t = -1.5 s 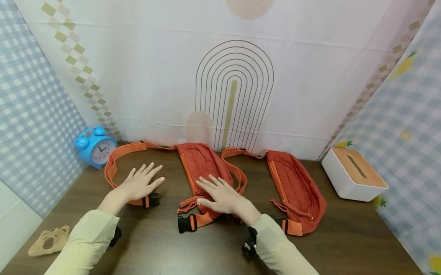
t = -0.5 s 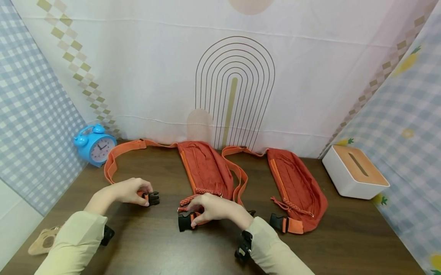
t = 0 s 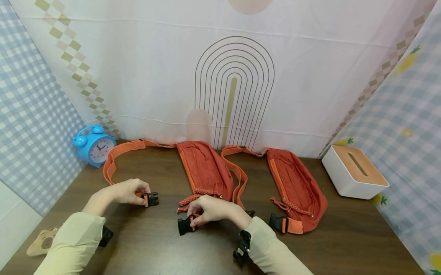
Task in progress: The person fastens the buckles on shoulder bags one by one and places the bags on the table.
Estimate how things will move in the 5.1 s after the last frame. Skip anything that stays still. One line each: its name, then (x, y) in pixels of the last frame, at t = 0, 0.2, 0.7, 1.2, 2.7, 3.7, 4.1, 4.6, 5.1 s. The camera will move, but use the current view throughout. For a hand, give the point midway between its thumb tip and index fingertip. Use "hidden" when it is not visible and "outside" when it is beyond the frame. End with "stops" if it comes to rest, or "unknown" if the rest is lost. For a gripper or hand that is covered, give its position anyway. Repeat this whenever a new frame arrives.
left hand: (150, 202) (150, 201) (154, 195) (157, 192) (169, 192) (172, 197) stops
right hand: (191, 221) (192, 221) (192, 213) (193, 207) (195, 201) stops

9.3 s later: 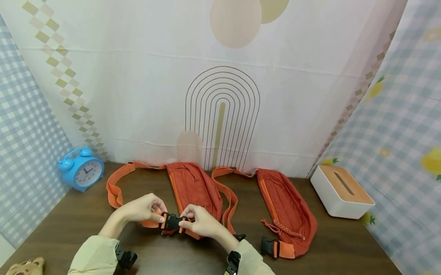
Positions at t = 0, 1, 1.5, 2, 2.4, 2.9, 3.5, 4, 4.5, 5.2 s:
left hand: (168, 218) (170, 218) (169, 220) (162, 231) (160, 237) (158, 239) (158, 240) (160, 238) (175, 230) (225, 224)
right hand: (182, 221) (182, 220) (180, 221) (175, 230) (174, 236) (173, 238) (174, 239) (175, 237) (207, 222) (259, 221)

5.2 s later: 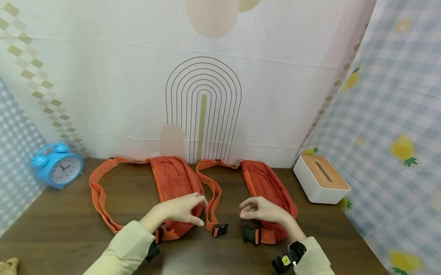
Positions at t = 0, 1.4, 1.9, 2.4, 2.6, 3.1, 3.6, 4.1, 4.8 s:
left hand: (207, 215) (226, 219) (231, 210) (234, 206) (235, 206) (236, 207) (235, 208) (234, 205) (233, 203)
right hand: (242, 211) (257, 227) (258, 217) (257, 214) (257, 214) (254, 214) (250, 213) (249, 211) (246, 208)

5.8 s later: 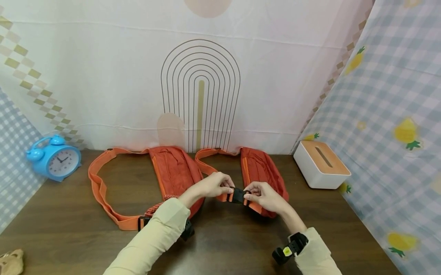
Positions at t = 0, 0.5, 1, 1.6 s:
left hand: (235, 190) (233, 195) (231, 206) (230, 208)
right hand: (245, 195) (243, 200) (241, 208) (240, 211)

